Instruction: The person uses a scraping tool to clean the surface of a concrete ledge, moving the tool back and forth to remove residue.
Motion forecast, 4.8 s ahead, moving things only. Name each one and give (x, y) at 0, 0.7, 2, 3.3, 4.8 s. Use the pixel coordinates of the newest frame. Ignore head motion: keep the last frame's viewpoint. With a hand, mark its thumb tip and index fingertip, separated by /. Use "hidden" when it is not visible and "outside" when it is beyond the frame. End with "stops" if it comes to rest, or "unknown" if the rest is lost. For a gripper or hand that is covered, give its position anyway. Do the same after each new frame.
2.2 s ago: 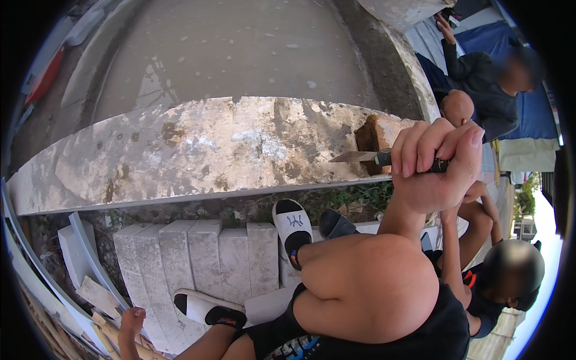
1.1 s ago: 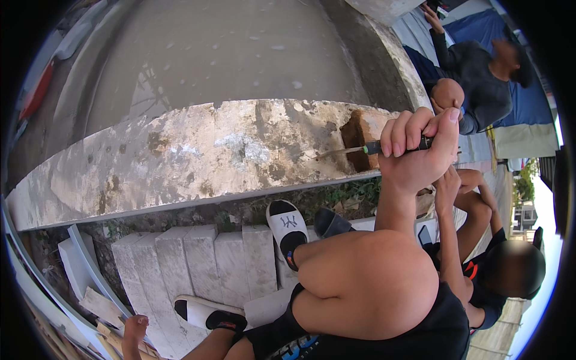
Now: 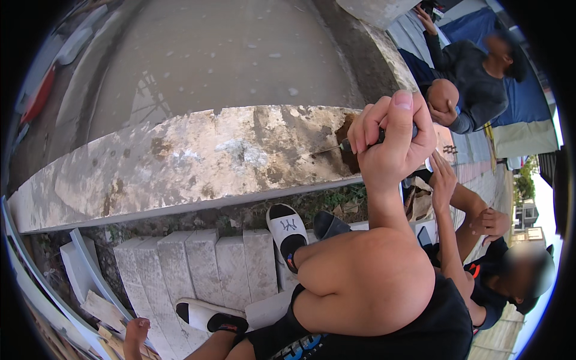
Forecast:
metal scraper with black handle: (347, 144) (362, 133) (358, 150) (342, 144) (340, 136)
white cigarette: hidden hidden hidden (132, 335) (238, 341)
right hand: (404, 90)/(391, 123) (414, 81)/(405, 112) (386, 94)/(377, 128) (403, 91)/(395, 117) (392, 76)/(385, 109)

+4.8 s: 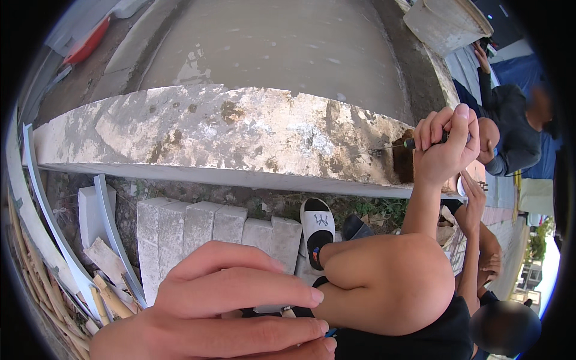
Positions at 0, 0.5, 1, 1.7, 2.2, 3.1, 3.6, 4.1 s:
metal scraper with black handle: (409, 144) (410, 145) (406, 145) (417, 140) (416, 139) (415, 140) (419, 134) (424, 140)
white cigarette: (288, 313) hidden hidden (272, 300) (140, 266) hidden hidden hidden
left hand: (307, 344)/(321, 330) outside/(353, 359) outside/(362, 359) (264, 287)/(276, 277) (143, 269)/(142, 266) (117, 278)/(114, 277) (119, 272)/(118, 267) (121, 265)/(120, 261)
right hand: (462, 105)/(451, 131) (464, 108)/(453, 134) (458, 105)/(448, 132) (462, 102)/(452, 128) (464, 106)/(455, 132) (444, 96)/(435, 122) (453, 89)/(442, 115) (455, 96)/(449, 126)

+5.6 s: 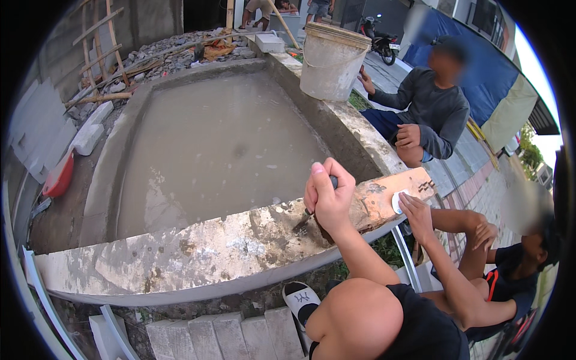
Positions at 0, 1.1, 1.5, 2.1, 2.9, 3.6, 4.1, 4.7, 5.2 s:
metal scraper with black handle: (310, 211) (304, 213) (304, 209) (307, 207) (306, 205) (310, 200) (300, 212) (294, 202) (299, 200)
right hand: (310, 173)/(320, 194) (321, 168)/(324, 191) (320, 158)/(323, 182) (317, 158)/(326, 180) (314, 156)/(323, 178) (321, 149)/(329, 171) (291, 170)/(306, 189) (273, 158)/(286, 174) (281, 160)/(294, 182)

